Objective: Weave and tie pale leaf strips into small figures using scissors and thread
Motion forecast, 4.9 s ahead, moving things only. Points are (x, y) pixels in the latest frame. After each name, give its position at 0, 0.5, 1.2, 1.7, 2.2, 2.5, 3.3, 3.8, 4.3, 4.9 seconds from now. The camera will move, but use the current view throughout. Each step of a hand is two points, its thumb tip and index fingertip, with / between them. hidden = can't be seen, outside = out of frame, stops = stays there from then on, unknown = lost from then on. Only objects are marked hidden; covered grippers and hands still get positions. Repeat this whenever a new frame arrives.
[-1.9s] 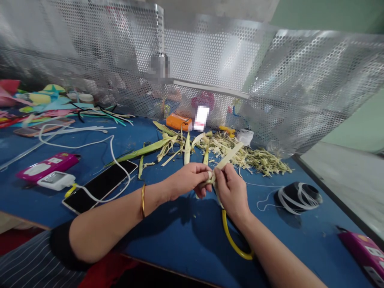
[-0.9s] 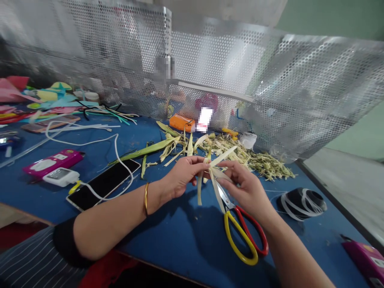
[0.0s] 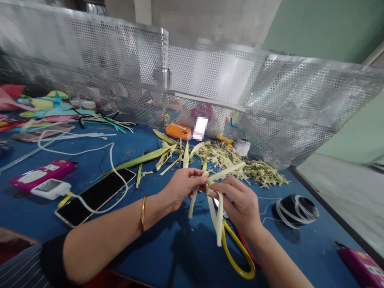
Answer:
pale woven leaf strip figure: (208, 182) (208, 184) (209, 183) (209, 184) (210, 186) (211, 186) (217, 207) (220, 213) (217, 210) (208, 183)
left hand: (210, 179)/(209, 179) (211, 184)/(207, 181) (211, 184)/(208, 182) (212, 186)/(210, 182) (212, 188)/(208, 182) (210, 189)/(209, 184) (217, 216)/(221, 215) (224, 221)/(223, 224) (229, 213)/(222, 224) (214, 180)/(212, 189)
right hand: (212, 191)/(208, 189) (229, 174)/(222, 181) (215, 186)/(215, 192) (216, 186)/(214, 191) (216, 183)/(218, 190) (217, 184)/(215, 187) (215, 182)/(217, 190) (232, 171)/(230, 177) (221, 176)/(222, 182) (218, 197)/(211, 179)

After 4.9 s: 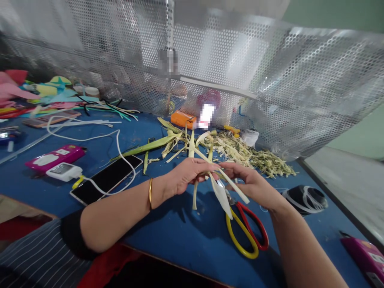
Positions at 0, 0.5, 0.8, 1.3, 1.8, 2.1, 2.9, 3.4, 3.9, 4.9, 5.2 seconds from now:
pale woven leaf strip figure: (214, 170) (215, 173) (217, 177) (209, 166) (208, 164) (212, 165) (214, 170) (218, 182) (216, 177) (224, 195) (217, 175)
left hand: (221, 168)/(218, 176) (222, 172)/(220, 180) (223, 177)/(218, 183) (217, 168)/(218, 167) (215, 165)/(217, 163) (217, 168)/(217, 165) (219, 166)/(218, 175) (224, 184)/(221, 187) (223, 173)/(222, 185) (230, 197)/(219, 207) (222, 165)/(224, 185)
right hand: (225, 184)/(218, 166) (236, 161)/(229, 170) (238, 157)/(232, 162) (203, 181)/(208, 190) (212, 180)/(214, 189) (218, 171)/(219, 176) (226, 168)/(221, 176) (224, 167)/(228, 179) (244, 158)/(241, 172) (223, 167)/(221, 175) (228, 175)/(224, 174)

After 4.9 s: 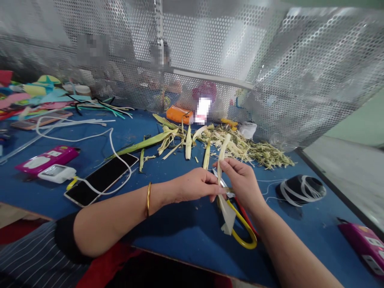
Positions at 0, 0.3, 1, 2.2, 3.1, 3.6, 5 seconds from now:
pale woven leaf strip figure: (220, 189) (213, 170) (211, 166) (208, 158) (209, 165) (208, 165) (214, 173)
left hand: (227, 191)/(216, 202) (217, 159)/(221, 179) (215, 163)/(217, 172) (212, 162)/(215, 159) (216, 166)/(213, 170) (213, 163)/(211, 169) (218, 172)/(217, 180)
right hand: (219, 161)/(217, 169) (224, 169)/(220, 168) (229, 161)/(225, 157) (219, 166)/(221, 164) (218, 170)/(218, 178) (219, 170)/(220, 179) (224, 158)/(218, 163)

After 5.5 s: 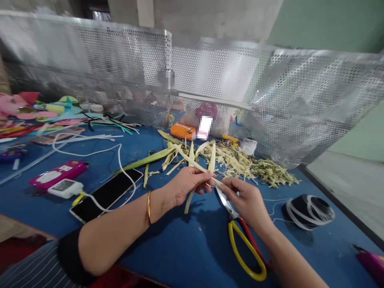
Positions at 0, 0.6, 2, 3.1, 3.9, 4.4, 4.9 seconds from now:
pale woven leaf strip figure: (212, 178) (210, 170) (212, 179) (217, 189) (211, 179) (214, 173) (211, 175)
left hand: (214, 175)/(216, 179) (211, 168)/(213, 170) (214, 173)/(217, 179) (223, 191)/(221, 198) (215, 180)/(215, 182) (218, 176)/(222, 174) (217, 175)/(219, 176)
right hand: (220, 184)/(220, 188) (236, 174)/(233, 174) (222, 187)/(215, 186) (222, 181)/(224, 192) (215, 191)/(217, 204) (214, 191)/(211, 190) (207, 191)/(207, 202)

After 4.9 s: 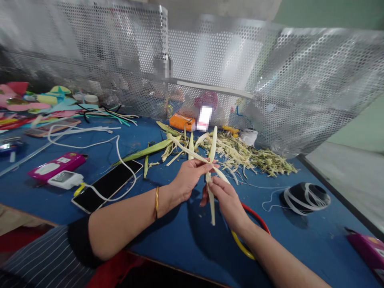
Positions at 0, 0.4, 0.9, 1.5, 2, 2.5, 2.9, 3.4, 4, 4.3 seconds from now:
pale woven leaf strip figure: (211, 165) (210, 164) (211, 170) (211, 167) (219, 167) (216, 162) (226, 166) (225, 168) (208, 167) (219, 185)
left hand: (217, 165)/(218, 166) (218, 167)/(217, 164) (218, 172)/(215, 167) (212, 161)/(217, 168) (221, 168)/(227, 167) (219, 171)/(226, 164) (213, 179)/(231, 161) (211, 180)/(232, 168) (212, 165)/(213, 165) (222, 193)/(226, 197)
right hand: (207, 181)/(207, 191) (222, 178)/(222, 179) (219, 177)/(223, 190) (222, 176)/(225, 189) (209, 180)/(209, 185) (217, 171)/(210, 173) (224, 169)/(224, 174) (226, 168)/(228, 176) (214, 183)/(213, 188) (222, 175)/(222, 171)

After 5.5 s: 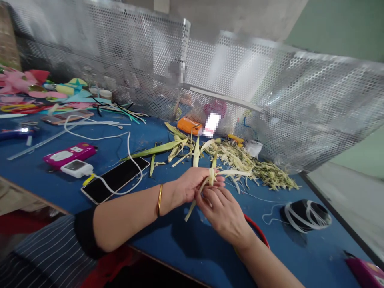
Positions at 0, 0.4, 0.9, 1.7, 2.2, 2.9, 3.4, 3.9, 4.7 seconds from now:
pale woven leaf strip figure: (211, 176) (216, 180) (216, 179) (214, 171) (224, 183) (217, 176) (221, 178) (220, 180) (223, 185)
left hand: (218, 173)/(220, 174) (219, 176)/(224, 177) (219, 176)/(224, 179) (218, 171)/(221, 169) (226, 188)/(227, 193) (222, 178)/(218, 182) (225, 184)/(220, 183) (224, 185)/(218, 179) (225, 191)/(221, 187)
right hand: (205, 200)/(195, 193) (231, 180)/(230, 182) (227, 178)/(223, 178) (220, 184)/(219, 178) (232, 179)/(230, 186) (234, 185)/(230, 176) (248, 174)/(242, 177) (229, 181)/(231, 191) (226, 184)/(228, 192)

